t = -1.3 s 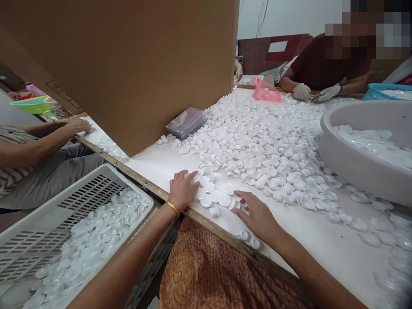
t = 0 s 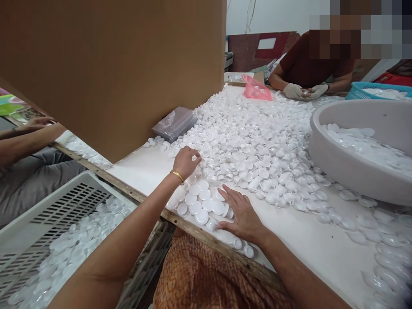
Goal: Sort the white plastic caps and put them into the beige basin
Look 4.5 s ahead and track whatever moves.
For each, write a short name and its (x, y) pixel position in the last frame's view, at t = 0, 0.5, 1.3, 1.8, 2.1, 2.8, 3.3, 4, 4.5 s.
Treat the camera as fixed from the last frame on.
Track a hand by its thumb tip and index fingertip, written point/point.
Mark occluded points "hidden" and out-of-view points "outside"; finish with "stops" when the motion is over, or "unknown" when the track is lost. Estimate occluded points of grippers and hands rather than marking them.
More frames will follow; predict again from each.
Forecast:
bunch of white plastic caps: (203, 204) (212, 211) (197, 202) (201, 194) (184, 185) (75, 257) hidden hidden hidden
handful of small white plastic cups: hidden hidden hidden hidden hidden hidden (177, 197) (196, 188) (193, 190)
left hand: (202, 159)/(201, 160) (207, 191)/(209, 183) (190, 217)/(195, 183) (197, 206)/(198, 182) (182, 196)/(182, 172) (67, 263)/(77, 254) (158, 200)/(160, 187) (191, 182)/(193, 179) (187, 169)/(189, 171)
right hand: (217, 226)/(220, 190) (213, 231)/(219, 189) (205, 228)/(201, 191) (204, 205)/(203, 183) (190, 193)/(188, 174) (66, 250)/(84, 230) (189, 202)/(188, 196) (214, 185)/(211, 176) (212, 192)/(209, 183)

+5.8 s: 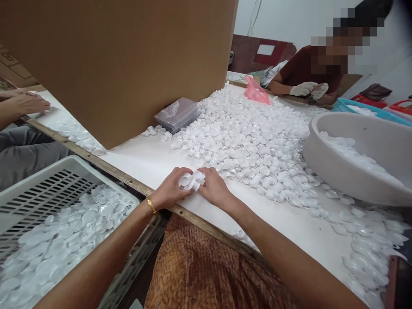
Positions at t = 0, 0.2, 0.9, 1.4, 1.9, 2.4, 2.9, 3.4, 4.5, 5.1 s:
handful of small white plastic cups: (192, 180) (146, 181) hidden hidden hidden hidden hidden hidden hidden hidden
few small white plastic cups: (243, 238) (243, 238) (243, 238) (244, 229) (231, 207) (220, 188) (220, 188) (220, 188) (220, 188) hidden
handful of white plastic discs: hidden hidden hidden hidden hidden (379, 160) (365, 155) (338, 151) (410, 137) (285, 220)
left hand: (192, 189)/(193, 174) (151, 192)/(149, 175) unknown
right hand: (197, 185)/(197, 172) (153, 186)/(154, 172) (107, 266)/(94, 245) (267, 237)/(257, 222) (313, 212)/(300, 196) (375, 154)/(386, 152) (350, 152)/(358, 138) (333, 161)/(336, 143) outside (299, 243)/(295, 208)

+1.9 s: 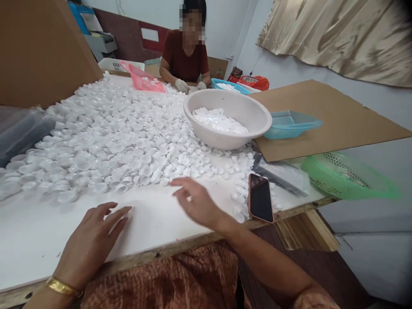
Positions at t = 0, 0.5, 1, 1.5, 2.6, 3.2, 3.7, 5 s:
few small white plastic cups: (131, 230) (114, 217) (114, 217) (114, 217) (114, 217) hidden hidden hidden
handful of white plastic discs: hidden (228, 125) (223, 124) (213, 126) (232, 105) (193, 202) (210, 185) (210, 185)
left hand: (127, 220)/(133, 210) (100, 231)/(102, 212) unknown
right hand: (182, 194)/(170, 185) (223, 122)/(231, 118) (212, 125)/(217, 113) (210, 135)/(210, 120) (228, 111)/(231, 99) (196, 219)/(192, 189) (217, 157)/(206, 153) (211, 131)/(213, 123)

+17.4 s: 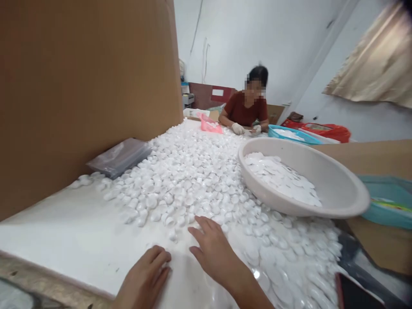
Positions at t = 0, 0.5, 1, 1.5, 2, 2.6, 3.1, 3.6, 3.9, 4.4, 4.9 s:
left hand: (170, 274)/(173, 272) (146, 259)/(145, 239) (167, 253)/(171, 240) (158, 254)/(158, 253) (171, 235)/(172, 232) (176, 251)/(177, 249) (183, 239)/(182, 233) (197, 234)/(195, 228) (191, 243)/(191, 232) (205, 239)/(201, 235) (197, 254)/(192, 252)
right hand: (193, 256)/(188, 237) (198, 257)/(193, 237) (204, 265)/(195, 255) (187, 269)/(182, 265) (193, 275)/(185, 261) (190, 279)/(183, 269) (194, 285)/(188, 275) (208, 243)/(205, 237) (213, 243)/(211, 236) (218, 241)/(217, 234) (217, 234)/(215, 228)

